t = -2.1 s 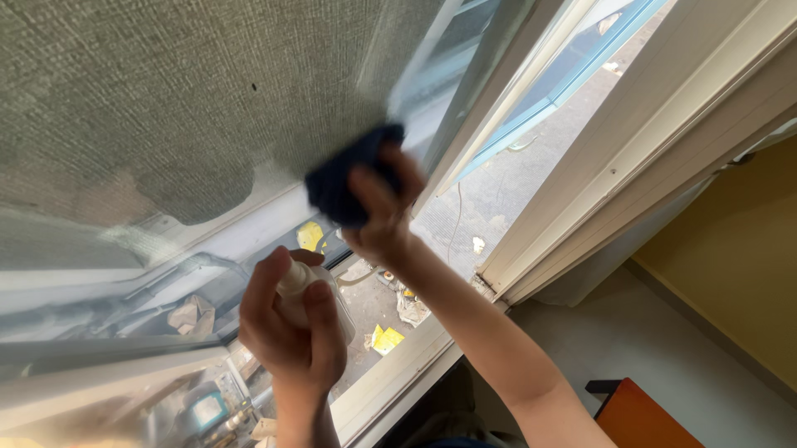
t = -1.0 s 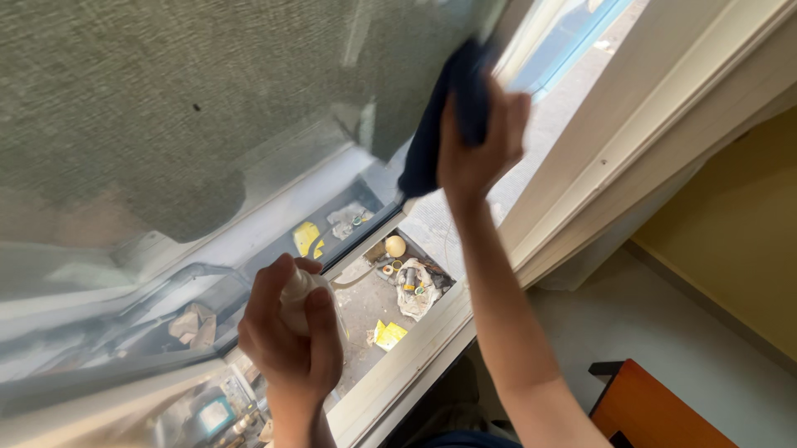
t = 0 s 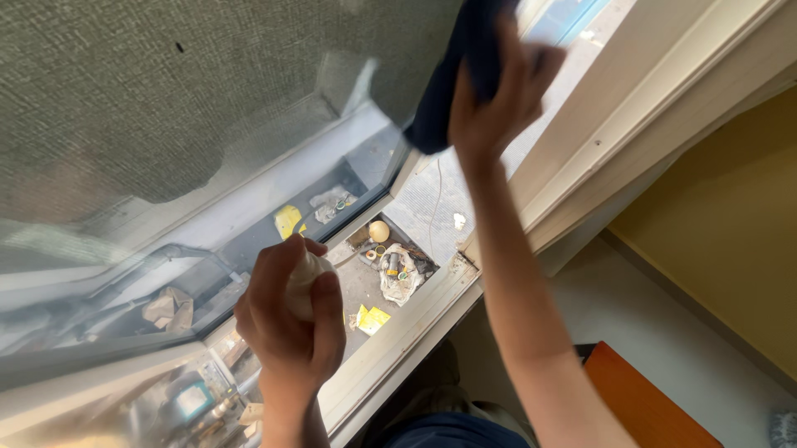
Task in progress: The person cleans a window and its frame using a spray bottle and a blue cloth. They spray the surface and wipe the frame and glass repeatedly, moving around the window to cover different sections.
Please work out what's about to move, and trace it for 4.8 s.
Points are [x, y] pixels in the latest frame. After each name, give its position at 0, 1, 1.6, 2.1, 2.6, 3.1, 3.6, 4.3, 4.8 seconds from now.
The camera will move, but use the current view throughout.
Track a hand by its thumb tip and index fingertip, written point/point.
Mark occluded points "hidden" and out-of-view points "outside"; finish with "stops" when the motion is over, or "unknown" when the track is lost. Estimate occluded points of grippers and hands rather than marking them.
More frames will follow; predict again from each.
white spray bottle: [306, 284] [316, 264] [321, 256] [319, 273] [311, 287] [300, 290] [297, 293] [298, 312] [282, 371]
dark blue cloth: [461, 68] hidden [395, 187] [439, 121] [416, 127] [354, 111] [407, 118] [403, 138] [329, 174]
left hand: [325, 267]/[291, 241] [336, 252]/[305, 223] [341, 251]/[308, 218] [338, 260]/[307, 229] [332, 271]/[300, 239] [320, 273]/[285, 244] [317, 274]/[280, 246] [320, 289]/[283, 266] [281, 349]/[211, 347]

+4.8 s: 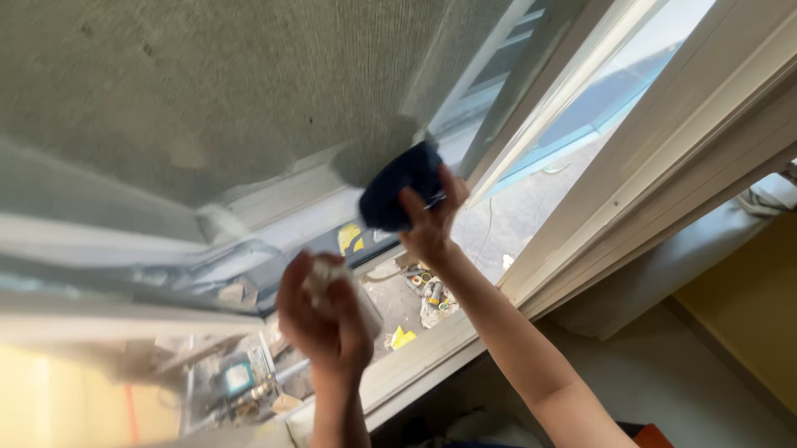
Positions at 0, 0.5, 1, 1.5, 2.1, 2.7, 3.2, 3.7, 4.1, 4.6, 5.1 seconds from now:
white spray bottle: [339, 296] [319, 344] outside outside outside outside outside outside outside outside outside
dark blue cloth: [398, 187] [336, 186] [329, 128] [322, 210] [233, 238] [195, 295] [55, 310] [52, 217] [225, 295] [196, 247] [321, 186]
left hand: [341, 283]/[303, 260] [327, 313]/[287, 300] [269, 447]/outside outside outside outside outside outside outside outside [177, 436]/[127, 430]
right hand: [391, 194]/[412, 183] [328, 210]/[322, 191] [310, 175]/[324, 142] [309, 225]/[313, 208] [242, 247]/[215, 240] [202, 304]/[154, 317] [79, 312]/outside [50, 252]/[4, 239] [230, 302]/[196, 311] [199, 273]/[189, 257] [293, 219]/[317, 195]

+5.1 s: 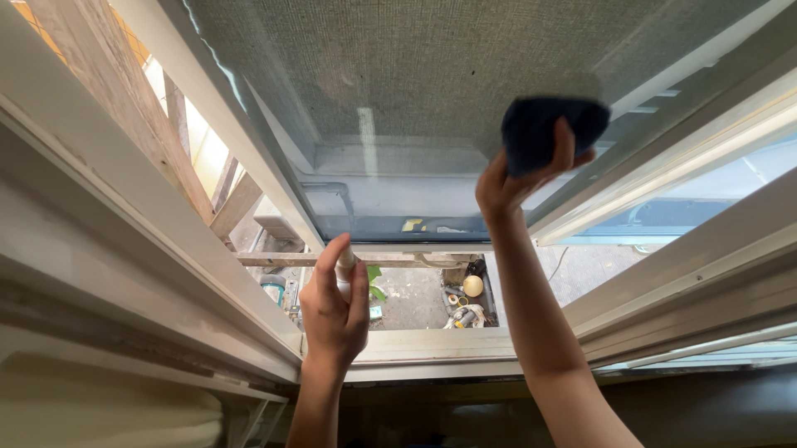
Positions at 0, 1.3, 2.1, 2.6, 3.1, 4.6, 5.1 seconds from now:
white spray bottle: [345, 279] [363, 280] [382, 279] [380, 285] [363, 287] [385, 201] [366, 216]
dark blue cloth: [550, 131] [486, 187] [521, 166] [429, 162] [620, 63] [647, 69] [571, 149]
left hand: [359, 265]/[342, 236] [378, 260]/[366, 232] [395, 262]/[385, 233] [392, 267]/[382, 238] [374, 270]/[361, 242] [404, 167]/[394, 123] [393, 174]/[376, 129]
right hand: [502, 149]/[545, 136] [467, 197]/[476, 188] [495, 169]/[525, 168] [404, 176]/[417, 162] [544, 111]/[600, 80] [581, 92]/[659, 77] [539, 147]/[579, 145]

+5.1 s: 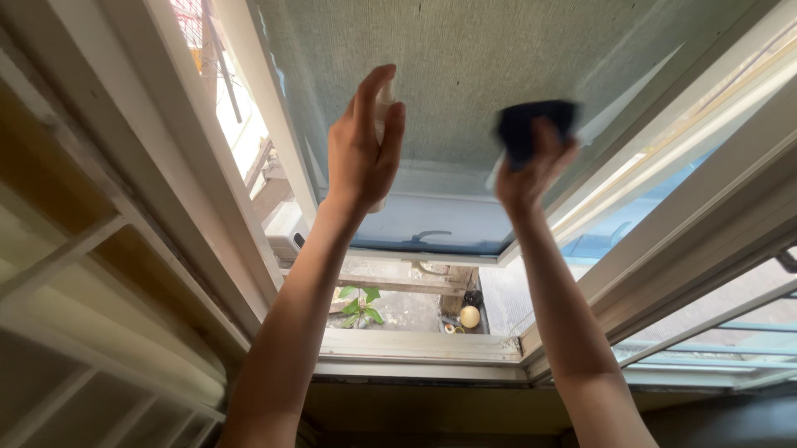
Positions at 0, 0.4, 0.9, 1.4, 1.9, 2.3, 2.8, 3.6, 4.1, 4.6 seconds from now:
white spray bottle: [377, 131] [375, 124] [352, 116] [355, 123] [353, 139] [361, 141] [342, 137] [315, 146] [300, 155] [292, 172]
dark blue cloth: [533, 128] [453, 105] [601, 72] [507, 126] [449, 92] [618, 108] [510, 136] [517, 129] [397, 151] [364, 66]
left hand: [397, 103]/[388, 68] [387, 103]/[375, 67] [371, 92]/[361, 50] [373, 93]/[361, 50] [370, 109]/[359, 68] [375, 108]/[365, 68] [357, 104]/[346, 65] [328, 114]/[311, 76] [315, 123]/[294, 84] [306, 141]/[285, 103]
right hand: [512, 131]/[536, 120] [440, 117]/[456, 94] [563, 87]/[619, 66] [501, 154]/[514, 117] [449, 117]/[456, 80] [571, 116]/[631, 102] [503, 152]/[516, 122] [494, 144]/[522, 117] [391, 162]/[371, 137] [352, 84]/[349, 38]

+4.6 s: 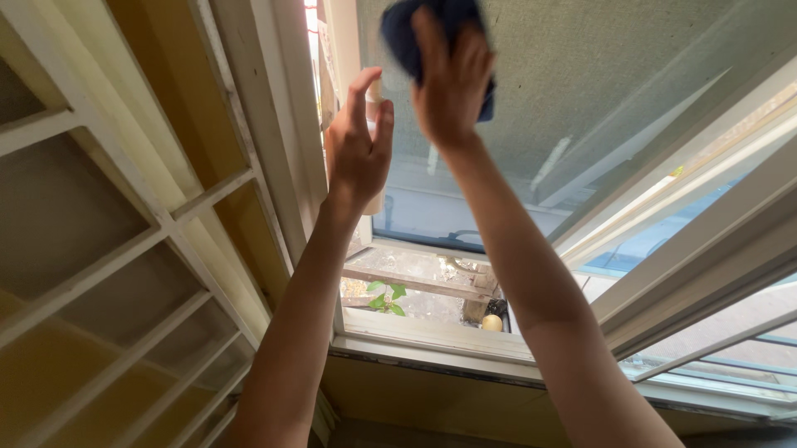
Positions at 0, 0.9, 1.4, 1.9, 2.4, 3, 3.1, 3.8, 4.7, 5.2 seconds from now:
dark blue cloth: [436, 47] [447, 134] [555, 54] [685, 57] [563, 133] [523, 127] [564, 133] [568, 140] [471, 80] [432, 176]
left hand: [387, 101]/[375, 67] [386, 99]/[372, 71] [390, 103]/[379, 75] [400, 103]/[390, 75] [397, 100]/[389, 71] [399, 99]/[389, 71] [400, 100]/[390, 74] [401, 112]/[395, 86] [396, 116]/[389, 85] [395, 114]/[389, 83]
right hand: [420, 64]/[429, 20] [436, 144]/[419, 121] [524, 54]/[558, 29] [642, 56]/[698, 44] [541, 128]/[557, 128] [507, 130]/[509, 120] [543, 133]/[556, 128] [547, 139]/[561, 131] [440, 83]/[451, 66] [415, 180]/[407, 169]

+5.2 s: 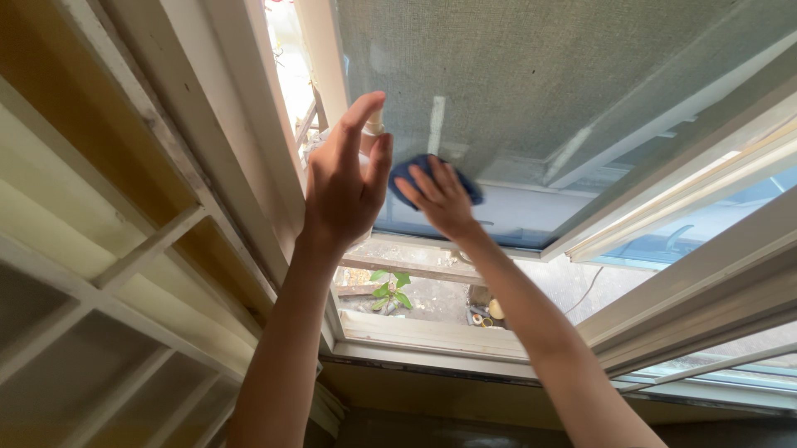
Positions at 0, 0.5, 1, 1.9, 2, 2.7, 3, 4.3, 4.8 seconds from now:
white spray bottle: [366, 154] [361, 154] [373, 157] [375, 163] [376, 163] [381, 155] [376, 150] [382, 171] [369, 167]
dark blue cloth: [432, 182] [485, 75] [596, 115] [715, 44] [625, 57] [694, 20] [538, 131] [578, 19] [616, 58]
left hand: [386, 137]/[376, 99] [382, 133]/[371, 95] [390, 137]/[382, 99] [396, 141]/[384, 104] [397, 139]/[385, 104] [402, 132]/[392, 98] [396, 127]/[388, 92] [401, 146]/[390, 108] [389, 140]/[379, 106]
right hand: [414, 186]/[404, 177] [459, 79]/[474, 63] [550, 131]/[583, 105] [657, 66]/[724, 51] [582, 68]/[634, 50] [652, 24]/[735, 1] [515, 137]/[533, 119] [544, 34]/outside [588, 76]/[621, 41]

